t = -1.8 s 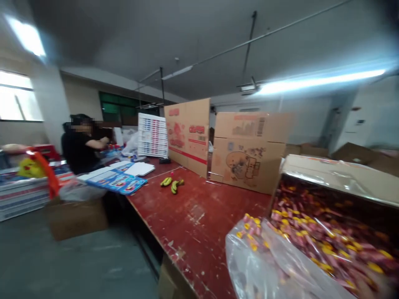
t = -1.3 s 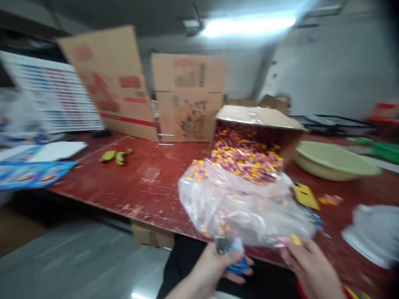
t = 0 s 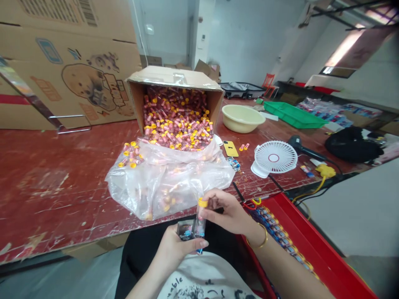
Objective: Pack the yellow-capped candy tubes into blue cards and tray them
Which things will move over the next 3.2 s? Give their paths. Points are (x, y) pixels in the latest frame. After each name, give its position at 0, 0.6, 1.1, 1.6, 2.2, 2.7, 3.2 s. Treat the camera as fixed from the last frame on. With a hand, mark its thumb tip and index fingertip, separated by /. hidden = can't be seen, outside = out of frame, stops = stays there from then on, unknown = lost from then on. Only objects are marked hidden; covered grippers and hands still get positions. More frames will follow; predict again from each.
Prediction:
stack of blue printed cards: (190, 234) (190, 234) (191, 235) (190, 233) (191, 235) (188, 232) (194, 221)
yellow-capped candy tube: (201, 213) (203, 210) (208, 212) (209, 223) (213, 208) (205, 215) (207, 224)
left hand: (208, 241)/(197, 240) (207, 239)/(198, 239) (208, 243)/(193, 241) (202, 227)/(202, 231) (205, 241)/(199, 242) (205, 232)/(206, 232) (212, 219)/(214, 221)
right hand: (202, 214)/(203, 207) (204, 213)/(206, 204) (210, 215)/(212, 209) (206, 213)/(210, 213) (213, 206)/(216, 202) (207, 208)/(210, 207) (201, 243)/(207, 213)

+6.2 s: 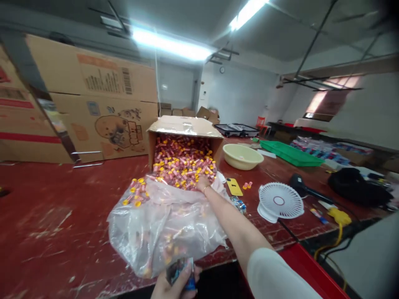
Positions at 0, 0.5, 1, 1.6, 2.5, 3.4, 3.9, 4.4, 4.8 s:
stack of blue printed cards: (181, 273) (178, 272) (189, 272) (184, 269) (191, 272) (207, 272) (215, 272) (201, 270) (189, 268)
yellow-capped candy tube: hidden (205, 226) (207, 245) (198, 269) (210, 265) outside hidden hidden hidden
left hand: (189, 258)/(192, 264) (196, 270)/(189, 268) (209, 275)/(202, 270) (203, 260)/(205, 261) (211, 271)/(208, 266) unknown
right hand: (193, 176)/(194, 173) (205, 225)/(209, 213) (209, 246)/(214, 234) (199, 291)/(201, 256) (206, 294)/(214, 258) outside outside unknown

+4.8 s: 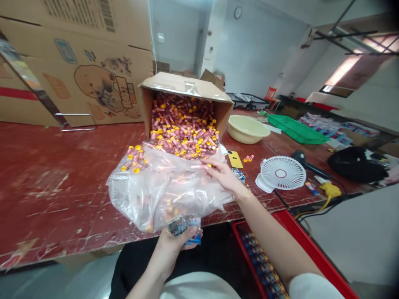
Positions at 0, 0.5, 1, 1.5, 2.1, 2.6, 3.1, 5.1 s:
stack of blue printed cards: (186, 228) (194, 233) (194, 233) (193, 232) (193, 231) (194, 233) (195, 225) hidden
yellow-capped candy tube: (201, 167) (213, 208) (210, 209) (213, 211) (212, 208) (211, 215) (211, 227) outside
left hand: (198, 224)/(197, 225) (208, 231)/(205, 232) (208, 230)/(204, 229) (208, 230)/(204, 228) (208, 231)/(204, 229) (210, 233)/(205, 232) (211, 218)/(214, 219) unknown
right hand: (203, 166)/(201, 160) (215, 209)/(216, 203) (210, 211)/(212, 206) (215, 213)/(218, 210) (212, 207)/(215, 204) (211, 210)/(214, 207) (202, 251)/(211, 218) outside

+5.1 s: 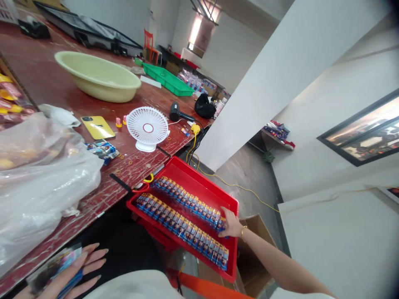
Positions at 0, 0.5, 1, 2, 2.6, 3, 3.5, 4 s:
stack of blue printed cards: hidden hidden (55, 276) hidden outside outside outside outside
yellow-capped candy tube: (222, 224) (220, 221) (225, 232) hidden hidden hidden hidden hidden
right hand: (222, 235)/(222, 208) (220, 231)/(220, 207) (218, 207)/(222, 191) outside outside outside outside outside

